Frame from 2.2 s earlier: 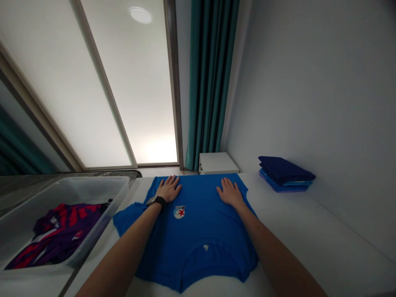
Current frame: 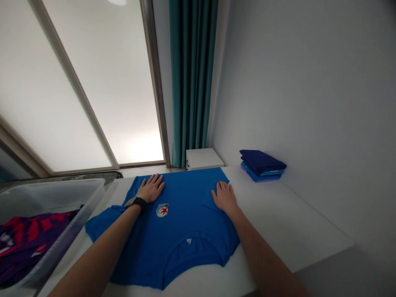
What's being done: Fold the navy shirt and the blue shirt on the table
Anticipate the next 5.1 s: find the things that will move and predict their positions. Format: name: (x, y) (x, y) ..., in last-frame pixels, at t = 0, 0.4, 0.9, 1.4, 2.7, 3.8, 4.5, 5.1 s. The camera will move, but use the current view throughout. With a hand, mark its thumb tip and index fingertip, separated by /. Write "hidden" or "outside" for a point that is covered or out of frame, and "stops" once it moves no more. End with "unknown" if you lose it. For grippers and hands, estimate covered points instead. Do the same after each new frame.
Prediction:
blue T-shirt: (178, 221) (178, 221) (178, 221) (178, 221) (177, 220) (186, 219) stops
right hand: (213, 190)/(219, 182) (211, 190)/(216, 182) (195, 200)/(197, 187) unknown

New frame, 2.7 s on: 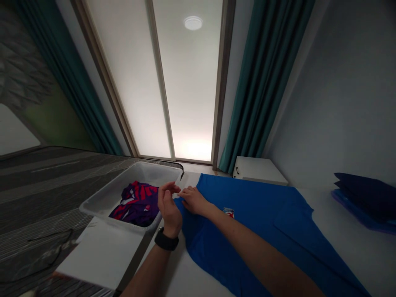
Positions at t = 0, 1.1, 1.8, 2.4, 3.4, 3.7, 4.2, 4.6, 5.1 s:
left hand: (168, 190)/(173, 184) (202, 191)/(207, 185) (202, 189)/(205, 185) (202, 190)/(204, 187) (204, 211)/(206, 207) (195, 250)/(189, 242) (189, 248)/(186, 255) (189, 250)/(189, 250) (190, 248)/(186, 253)
right hand: (184, 201)/(178, 197) (227, 210)/(229, 213) (229, 213)/(222, 202) (217, 233)/(210, 226) (230, 212)/(229, 216) (224, 214)/(227, 218) (234, 220)/(228, 216) (233, 222)/(225, 217) (243, 209)/(245, 216)

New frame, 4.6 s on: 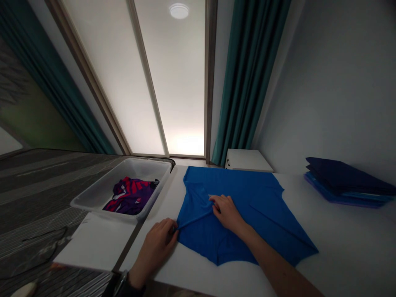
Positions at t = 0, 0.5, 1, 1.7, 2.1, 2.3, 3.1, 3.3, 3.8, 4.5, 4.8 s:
left hand: (176, 232)/(176, 232) (177, 230)/(174, 235) (178, 232)/(178, 234) (181, 236)/(184, 233) (182, 236)/(184, 233) (182, 236)/(184, 233) (183, 236)/(184, 232) (176, 234)/(178, 236) (182, 211)/(186, 211) (186, 184)/(190, 181) (186, 183)/(188, 183)
right hand: (215, 206)/(209, 203) (225, 195)/(227, 201) (217, 196)/(215, 197) (220, 194)/(215, 189) (217, 201)/(214, 198) (218, 201)/(216, 197) (219, 199)/(215, 194) (218, 202)/(213, 195) (218, 202)/(213, 198) (213, 195)/(209, 190) (198, 181)/(197, 179)

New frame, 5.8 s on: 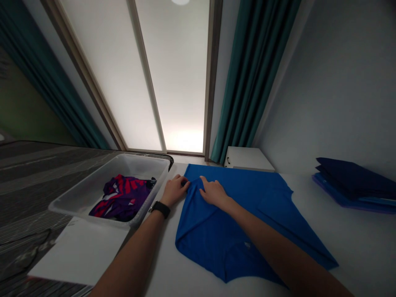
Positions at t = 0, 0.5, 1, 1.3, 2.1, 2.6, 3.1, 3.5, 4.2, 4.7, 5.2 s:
left hand: (188, 182)/(188, 183) (186, 182)/(188, 182) (175, 179)/(181, 173) (185, 181)/(188, 177) (186, 182)/(188, 183) (185, 182)/(187, 180) (185, 182)/(187, 182) (188, 182)/(188, 182) (189, 182)/(189, 182) (185, 180)/(189, 180) (195, 195)/(198, 188)
right hand: (201, 189)/(201, 176) (211, 196)/(208, 186) (201, 176)/(198, 175) (199, 179)/(198, 179) (192, 179)/(194, 179) (195, 178)/(196, 177) (203, 180)/(203, 176) (227, 197)/(223, 193) (220, 203)/(222, 205) (223, 199)/(223, 200) (209, 227)/(200, 215)

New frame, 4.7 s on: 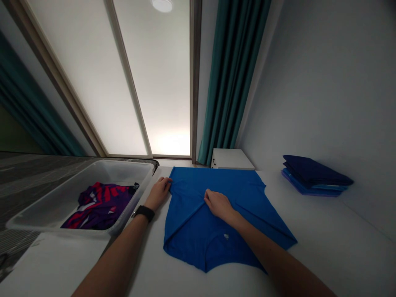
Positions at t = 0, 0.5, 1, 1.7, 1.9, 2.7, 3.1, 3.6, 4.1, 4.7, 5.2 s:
left hand: (169, 183)/(173, 182) (179, 196)/(182, 190) (178, 203)/(181, 188) (176, 200)/(179, 188) (177, 201)/(179, 187) (174, 198)/(173, 184) (177, 203)/(177, 188) (177, 203)/(177, 189) (187, 207)/(186, 192) (181, 202)/(179, 188) (179, 199)/(176, 187)
right hand: (206, 198)/(205, 199) (191, 225)/(183, 215) (171, 270)/(161, 249) (171, 275)/(162, 243) (171, 272)/(163, 241) (187, 214)/(180, 207) (190, 187)/(194, 186) (192, 188)/(194, 187) (188, 208)/(185, 195) (189, 206)/(186, 193) (177, 194)/(176, 183)

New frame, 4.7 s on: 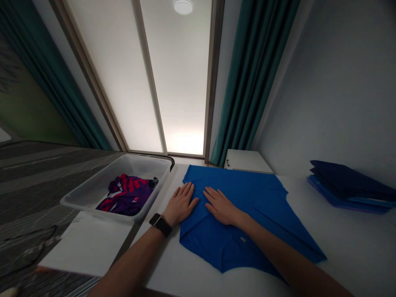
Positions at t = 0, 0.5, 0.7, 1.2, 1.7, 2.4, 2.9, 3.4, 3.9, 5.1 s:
left hand: (197, 199)/(195, 185) (195, 196)/(193, 184) (188, 190)/(186, 180) (182, 187)/(188, 179) (185, 188)/(191, 180) (189, 189)/(192, 181) (190, 188)/(192, 181) (190, 188)/(191, 182) (199, 200)/(201, 187) (205, 207)/(206, 190)
right hand: (205, 204)/(202, 191) (194, 191)/(192, 180) (193, 192)/(192, 181) (191, 191)/(190, 180) (199, 186)/(198, 176) (201, 185)/(200, 176) (253, 194)/(245, 189) (249, 204)/(239, 198) (236, 217)/(226, 207) (245, 209)/(239, 196)

